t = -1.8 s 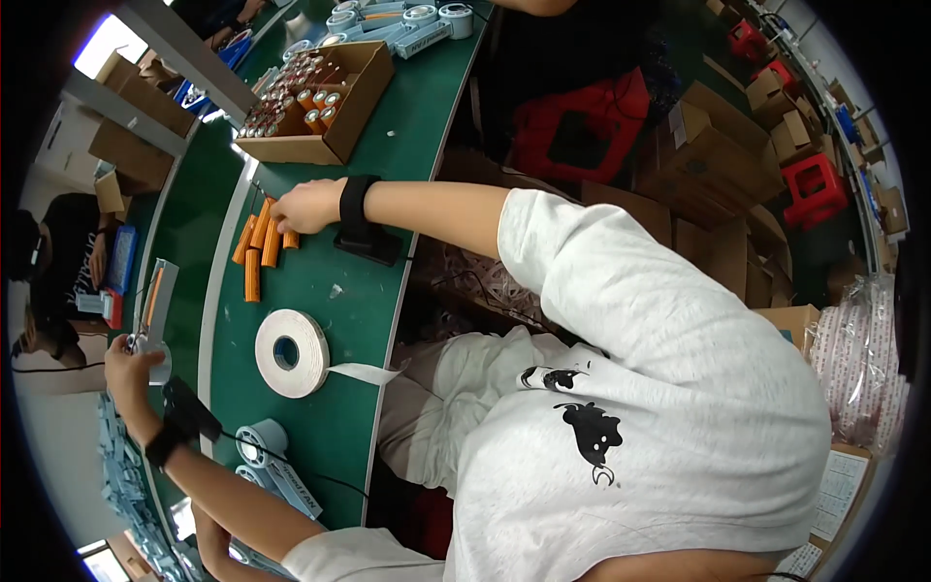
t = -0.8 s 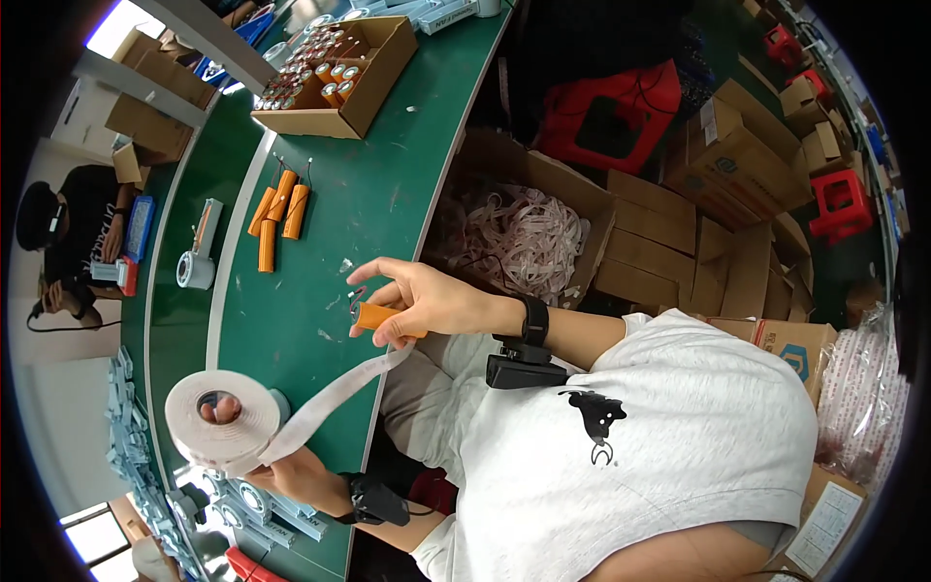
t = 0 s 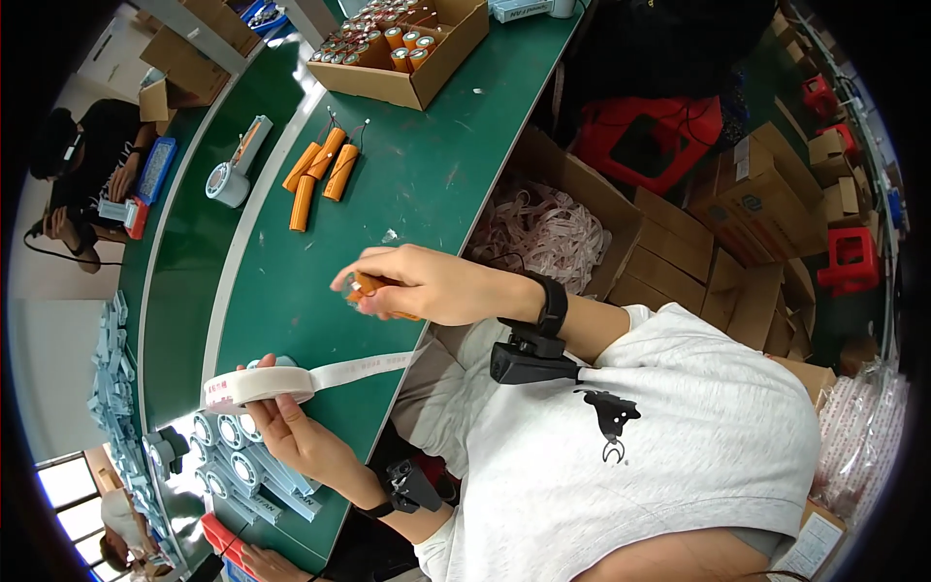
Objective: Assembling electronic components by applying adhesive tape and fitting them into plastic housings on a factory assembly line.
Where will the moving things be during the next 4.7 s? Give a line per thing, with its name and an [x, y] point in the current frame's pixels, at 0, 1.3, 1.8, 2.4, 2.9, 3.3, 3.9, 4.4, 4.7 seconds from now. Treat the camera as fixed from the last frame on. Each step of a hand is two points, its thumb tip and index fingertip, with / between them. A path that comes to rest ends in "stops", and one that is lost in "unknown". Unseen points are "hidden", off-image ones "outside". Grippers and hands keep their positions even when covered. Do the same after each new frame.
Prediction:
white tape roll: [258, 387] hidden [340, 246] stops
light blue fan housing: [284, 403] [284, 403] [292, 399] [329, 365] [343, 362] [326, 375] [333, 387] [343, 364] [179, 221]
orange battery with wire: [381, 294] [335, 349] [381, 366] [407, 375] [417, 378] [385, 389] [356, 398] [376, 358] [190, 204]
left hand: [273, 390]/[247, 368] [349, 275]/[343, 264] [250, 390]/[266, 354] [320, 378]/[290, 361] [336, 371]/[325, 369] [320, 366]/[312, 373] [321, 367]/[311, 373] [310, 377]/[296, 329] [171, 266]/[156, 240]
right hand: [360, 321]/[355, 310] [339, 236]/[288, 251] [368, 464]/[366, 454] [451, 375]/[458, 363] [418, 369]/[403, 359] [373, 356]/[364, 354] [365, 349]/[348, 352] [346, 333]/[324, 325] [337, 182]/[336, 167]

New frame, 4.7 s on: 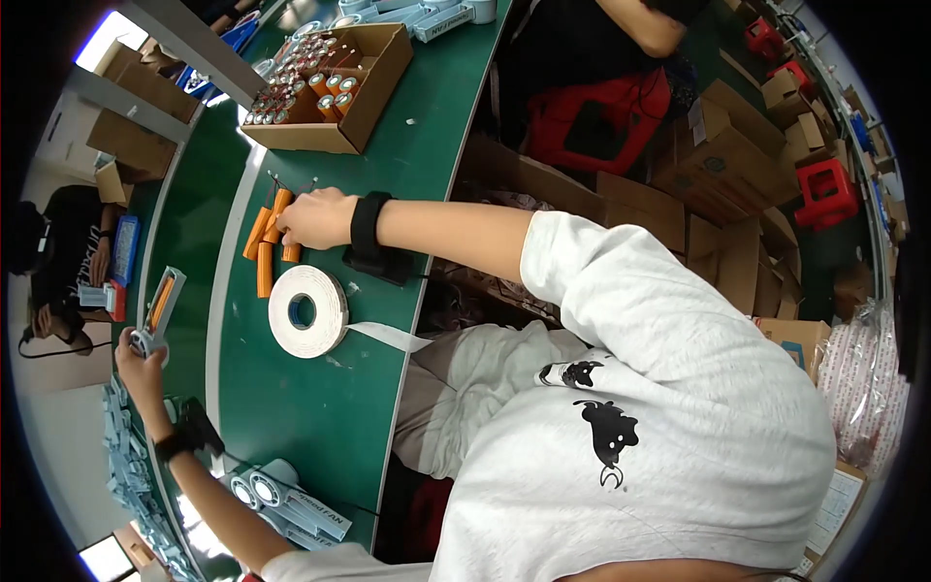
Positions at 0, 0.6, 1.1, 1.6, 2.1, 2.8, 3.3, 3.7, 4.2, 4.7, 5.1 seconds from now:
white tape roll: [307, 310] [296, 315] [207, 488] [276, 471] [281, 473] [290, 436] [283, 372] [286, 380] stops
light blue fan housing: [154, 319] [184, 251] stops
light blue fan housing: [292, 498] [292, 498] [292, 498] [292, 498] [292, 498] [292, 498] [292, 498] [308, 500] [322, 455] stops
orange battery with wire: [160, 301] [180, 279] [180, 279] [180, 279] [180, 279] [180, 279] [180, 279] hidden hidden hidden hidden
orange battery with wire: [292, 240] [401, 287] [351, 377] [307, 427] [279, 444] [274, 373] [314, 542] [320, 521] [327, 497] [334, 474] [323, 440]
left hand: [159, 357]/[139, 336] [322, 361]/[297, 321] [230, 478]/[186, 463] [299, 470]/[267, 457] [310, 455]/[288, 456] [337, 411]/[306, 424] [298, 392]/[286, 380] [304, 505]/[282, 466] [314, 459]/[316, 444] [327, 460]/[321, 462] [326, 455]/[316, 464]
right hand: [285, 249]/[282, 233] [357, 278]/[345, 264] [338, 397]/[350, 389] [303, 434]/[287, 425] [298, 447]/[279, 431] [260, 365]/[256, 364] [345, 503]/[313, 506] [398, 504]/[391, 494] [425, 442]/[418, 429] [369, 447]/[343, 441] [314, 411]/[306, 405]

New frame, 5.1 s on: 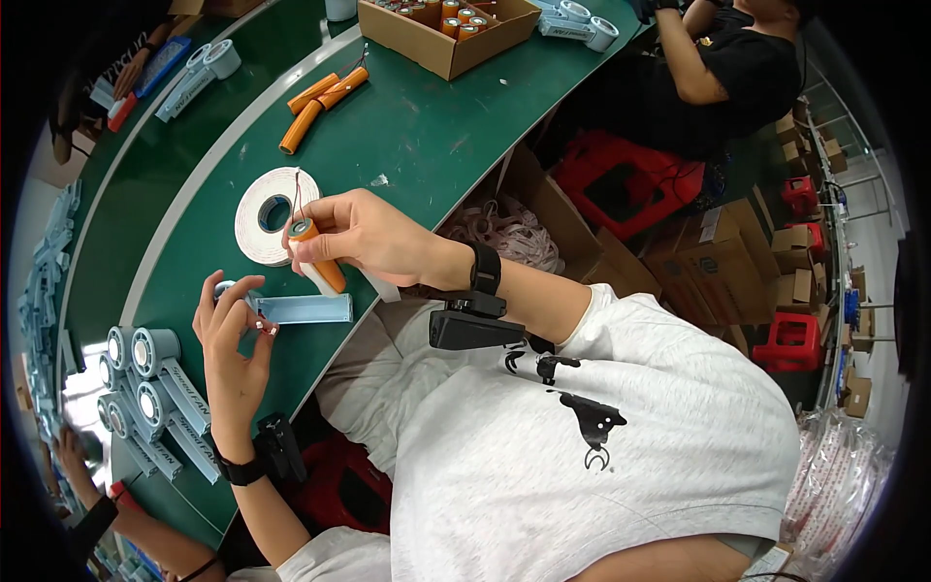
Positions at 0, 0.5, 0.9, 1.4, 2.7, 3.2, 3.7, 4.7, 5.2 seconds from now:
white tape roll: [276, 214] [276, 214] [276, 214] [276, 214] [274, 186] [119, 289] [234, 289] [271, 223] [281, 215]
light blue fan housing: [276, 308] [260, 303] [253, 309] [272, 309] [274, 20] stops
light blue fan housing: [166, 372] [166, 372] [166, 372] [166, 372] [166, 372] [166, 372] [166, 372] [166, 372] [183, 384]
orange battery with wire: [319, 256] [296, 295] [284, 321] [312, 309] [285, 12] stops
orange battery with wire: [342, 89] [342, 89] [342, 89] [342, 89] [404, 178] [426, 199] [325, 219] [402, 9] [375, 60]
left hand: [262, 330]/[248, 331] [261, 331]/[249, 329] [258, 331]/[252, 329] [255, 326]/[236, 293] [286, 244]/[258, 209] [125, 305]/[107, 265] [263, 304]/[242, 288] [291, 236]/[285, 233] [156, 386]/[172, 344]
right hand: [296, 253]/[286, 248] [295, 320]/[281, 289] [292, 314]/[281, 305] [299, 306]/[281, 313] [383, 217]/[373, 168] [369, 256]/[367, 243] [293, 268]/[284, 236] [439, 10]/outside [269, 416]/[263, 403]

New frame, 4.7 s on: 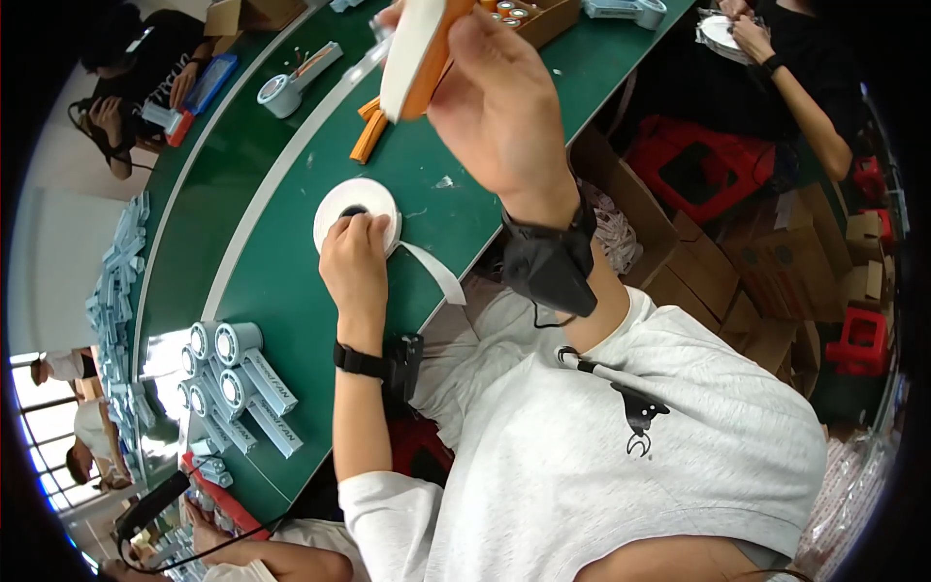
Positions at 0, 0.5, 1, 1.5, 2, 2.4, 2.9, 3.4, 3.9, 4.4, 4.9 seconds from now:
white tape roll: [356, 220] [365, 213] [365, 213] [365, 213] [365, 213] [365, 213] [365, 213] [356, 215] [216, 272] [293, 290] [313, 295]
light blue fan housing: [252, 361] [275, 354] [354, 317] [365, 321] [341, 338] [355, 319] [238, 175] [297, 97] stops
orange battery with wire: [432, 55] [414, 114] [393, 205] [373, 327] [363, 344] [384, 312] [248, 154] [310, 74] stops
orange battery with wire: [370, 135] [370, 135] [370, 135] [370, 135] [370, 135] [370, 135] [373, 148] [489, 199] [422, 239] [371, 251] [367, 205]
left hand: [376, 229]/[370, 226] [248, 356]/[265, 320] [332, 332]/[338, 320] [345, 332]/[340, 328] [347, 339]/[329, 350] [343, 337]/[324, 304] [216, 202]/[199, 187] [353, 270]/[345, 224] [236, 272]/[216, 235] [309, 293]/[297, 272] [321, 282]/[330, 298]
right hand: [465, 52]/[419, 14] [351, 383]/[347, 371] [466, 334]/[466, 318] [379, 322]/[349, 298] [378, 312]/[369, 310] [374, 308]/[358, 296] [368, 143]/[369, 141] [478, 192]/[455, 151] [395, 276]/[395, 253] [355, 270]/[348, 243] [347, 188]/[339, 193]

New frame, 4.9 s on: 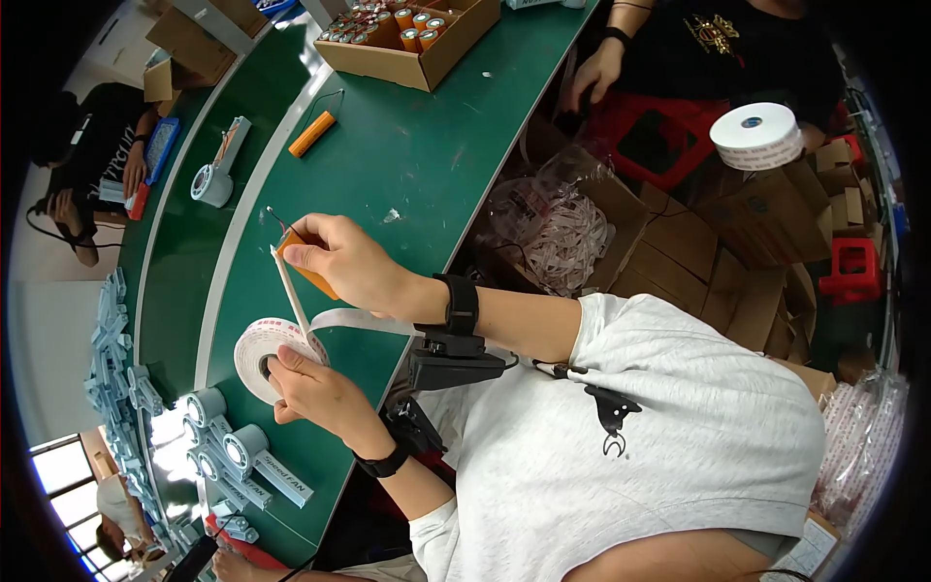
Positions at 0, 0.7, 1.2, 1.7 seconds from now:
white tape roll: [279, 361] [298, 324] [311, 301] [311, 301]
light blue fan housing: [262, 460] [262, 460] [304, 419] [321, 420]
orange battery with wire: [308, 263] [284, 365] [359, 405] [406, 426]
left hand: [284, 346]/[300, 356] [286, 343]/[277, 337] [281, 430]/[260, 410] [318, 432]/[310, 429]
right hand: [286, 252]/[281, 257] [279, 377]/[251, 370] [391, 441]/[382, 431] [419, 414]/[410, 404]

